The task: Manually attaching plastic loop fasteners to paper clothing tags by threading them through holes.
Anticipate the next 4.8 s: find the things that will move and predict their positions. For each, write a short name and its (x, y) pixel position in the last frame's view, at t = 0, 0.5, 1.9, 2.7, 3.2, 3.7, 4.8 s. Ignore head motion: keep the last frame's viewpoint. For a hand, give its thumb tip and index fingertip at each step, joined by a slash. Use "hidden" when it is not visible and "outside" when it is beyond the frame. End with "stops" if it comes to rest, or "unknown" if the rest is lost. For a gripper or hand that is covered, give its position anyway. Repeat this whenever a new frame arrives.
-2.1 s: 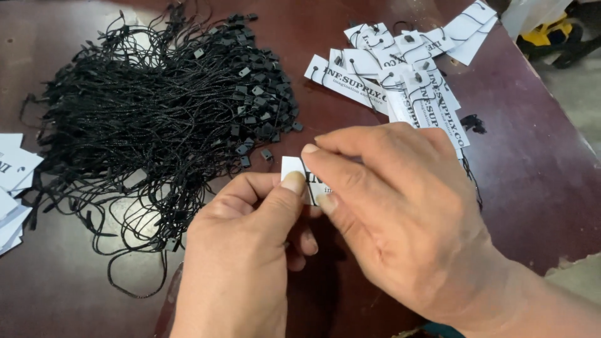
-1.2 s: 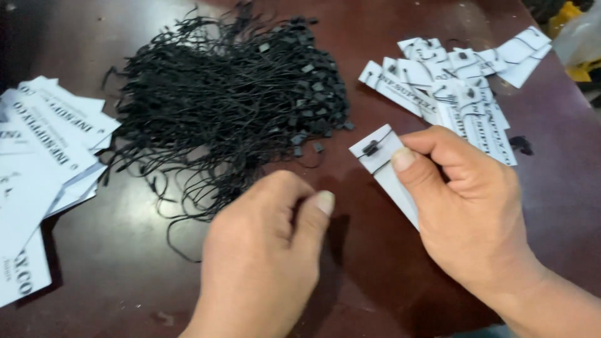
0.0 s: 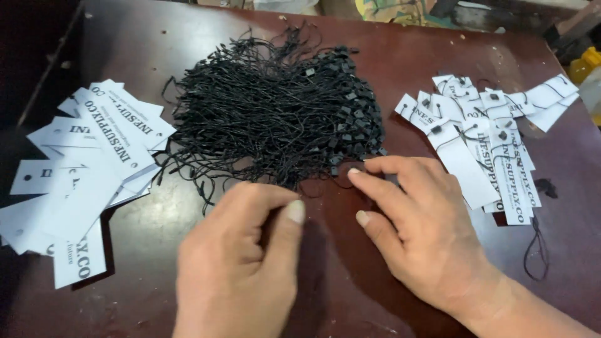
black string loop fastener: hidden hidden (331, 195) (384, 188) (383, 147) (323, 200) (375, 215)
left hand: (293, 206)/(297, 208) (233, 192)/(233, 179) (321, 213)/(331, 177) (350, 192)/(349, 202) (317, 169)/(321, 185) (311, 157)/(315, 175) (354, 215)/(375, 202)
right hand: (362, 209)/(355, 174) (355, 194)/(348, 157) (344, 196)/(344, 187) (413, 180)/(405, 162) (419, 140)/(418, 123) (414, 193)/(401, 151) (376, 218)/(342, 188)

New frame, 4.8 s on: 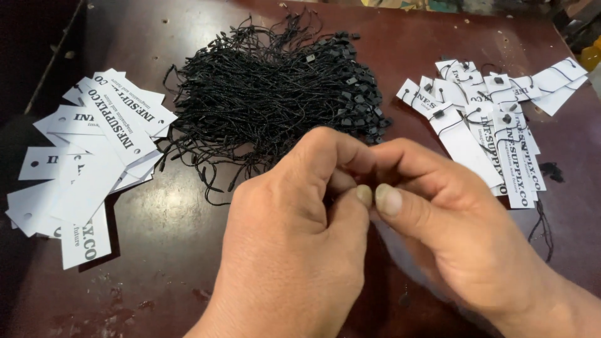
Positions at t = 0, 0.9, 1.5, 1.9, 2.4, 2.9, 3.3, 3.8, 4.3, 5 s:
black string loop fastener: (374, 195) (349, 214) (373, 267) (371, 266) (371, 266) (366, 212) (378, 241) (365, 198) hidden hidden
white paper tag: (116, 125) (116, 125) (110, 115) (107, 110) (231, 153) (348, 212) (353, 191) (361, 205) (393, 260) (401, 257)
left hand: (353, 196)/(373, 182) (329, 209)/(347, 185) (184, 136)/(171, 108) (119, 125)/(120, 139) (204, 139)/(194, 138) (339, 152)/(339, 161) (352, 178)/(350, 190) (364, 218)/(366, 189) (369, 208)/(370, 210) (364, 207)/(350, 212)
right hand: (374, 197)/(341, 169) (347, 224)/(344, 216) (367, 194)/(374, 211) (367, 201)/(373, 215) (364, 200)/(369, 213) (377, 197)/(382, 210) (377, 194)/(381, 205) (371, 199)/(375, 207) (376, 201)/(377, 217) (378, 212)/(367, 211)

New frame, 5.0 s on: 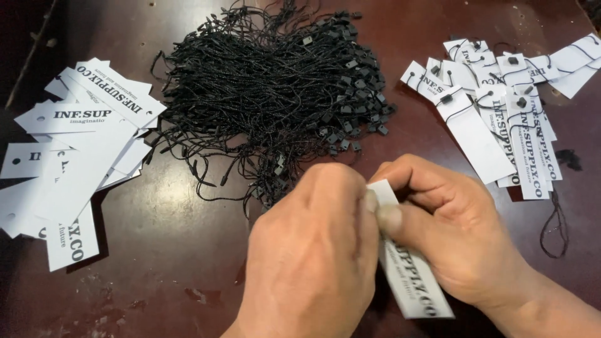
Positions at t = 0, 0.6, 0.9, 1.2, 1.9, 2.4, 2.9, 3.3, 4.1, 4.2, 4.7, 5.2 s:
black string loop fastener: hidden (394, 154) (384, 181) (378, 175) (367, 175) (378, 174) (387, 179) (390, 184) (384, 180) (394, 173) (406, 174) (537, 103)
white paper tag: (406, 255) (419, 202) (429, 238) (411, 220) (374, 230) (403, 244) (406, 227) (411, 230) (418, 222) (419, 217) (421, 220) (539, 149)
left hand: (365, 200)/(350, 206) (271, 138)/(261, 164) (376, 210)/(363, 206) (368, 197)/(360, 202) (371, 188)/(373, 202) (375, 186)/(374, 198) (383, 199)/(375, 217) (379, 202)/(378, 214) (386, 213)/(382, 210) (391, 210)/(378, 222) (406, 206)/(389, 235) (319, 187)/(321, 178)
right hand: (380, 205)/(369, 203) (416, 154)/(399, 142) (405, 174)/(378, 171) (391, 176)/(363, 155) (384, 187)/(360, 174) (389, 185)/(352, 182) (391, 183)/(378, 175) (397, 191)/(383, 176) (409, 185)/(394, 188) (420, 185)/(408, 181) (419, 197)/(419, 182) (549, 114)/(564, 93)

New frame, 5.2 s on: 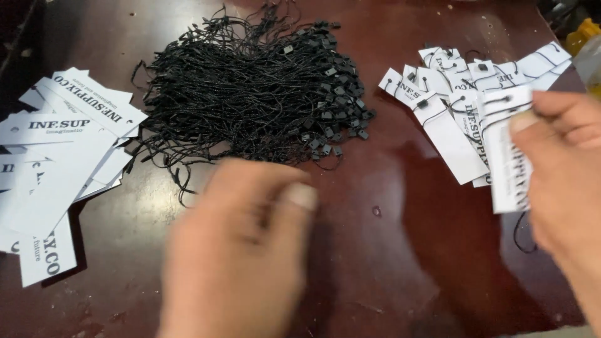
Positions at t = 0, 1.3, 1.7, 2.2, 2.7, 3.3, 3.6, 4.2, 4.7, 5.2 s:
black string loop fastener: (505, 107) (479, 72) stops
white paper tag: (509, 150) (495, 131) stops
black string loop fastener: hidden hidden hidden hidden (299, 178) (309, 171) (310, 172) (328, 151) (321, 148) (405, 107)
left hand: (301, 191)/(304, 183) (206, 187)/(212, 185) (206, 188)/(206, 180) (212, 190)/(215, 179) (258, 193)/(255, 173) (283, 204)/(275, 173) (277, 201)/(274, 173) (282, 167)/(289, 160) (338, 183)/(340, 134) (296, 142)/(299, 146)
right hand: (517, 118)/(530, 97) (288, 198)/(281, 165) (288, 198)/(282, 170) (301, 185)/(290, 165) (305, 171)/(313, 180) (319, 165)/(318, 180) (323, 175)/(312, 167) (345, 146)/(344, 157) (337, 139)/(339, 145) (553, 67)/(521, 78)

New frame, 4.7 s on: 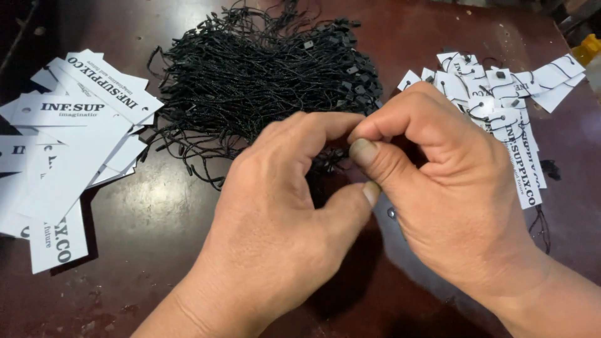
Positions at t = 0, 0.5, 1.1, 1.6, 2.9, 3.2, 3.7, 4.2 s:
black string loop fastener: (346, 146) (436, 110) (433, 145) (469, 91) (379, 143) (372, 135) (371, 129) (359, 139)
left hand: (365, 183)/(367, 134) (317, 139)/(319, 144) (390, 176)/(392, 155) (308, 135)/(316, 128) (329, 146)/(329, 106) (372, 146)/(374, 137) (324, 119)/(314, 163) (350, 143)/(331, 162)
right hand: (361, 139)/(364, 145) (600, 78)/(559, 87) (496, 109)/(491, 104) (571, 113)/(600, 56) (386, 111)/(395, 126) (378, 116)/(380, 130) (395, 123)/(387, 113) (364, 132)/(361, 131)

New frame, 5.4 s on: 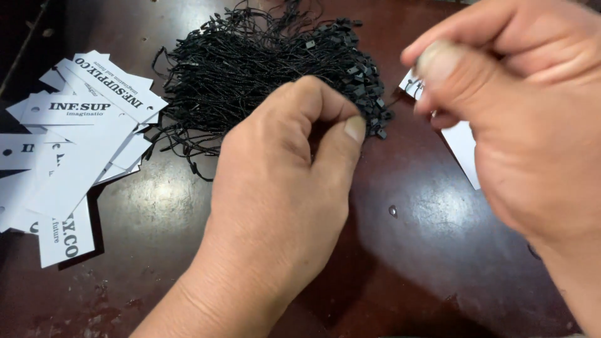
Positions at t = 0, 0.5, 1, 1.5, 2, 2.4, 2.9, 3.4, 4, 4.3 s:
black string loop fastener: (399, 96) (428, 119) (466, 81) (532, 120) (454, 133) (348, 192) (335, 202) (312, 201) (302, 202) (301, 205)
white paper tag: (81, 169) (81, 169) (81, 169) (81, 169) (81, 169) (81, 169) (81, 169) (81, 169) (99, 152) (107, 191)
left hand: (351, 123)/(352, 140) (325, 134)/(292, 58) (476, 136)/(458, 76) (389, 162)/(364, 152) (340, 173)/(341, 186) (286, 198)/(307, 182) (328, 206)/(326, 214) (293, 188)/(282, 193) (111, 171)/(58, 169) (150, 188)/(136, 174)
right hand: (441, 40)/(435, 43) (520, 21)/(495, 58) (501, 58)/(496, 54) (554, 64)/(541, 69) (537, 97)/(524, 105) (441, 171)/(428, 132) (339, 183)/(323, 204) (327, 190)/(327, 201) (311, 196)/(316, 208) (306, 193)/(310, 203)

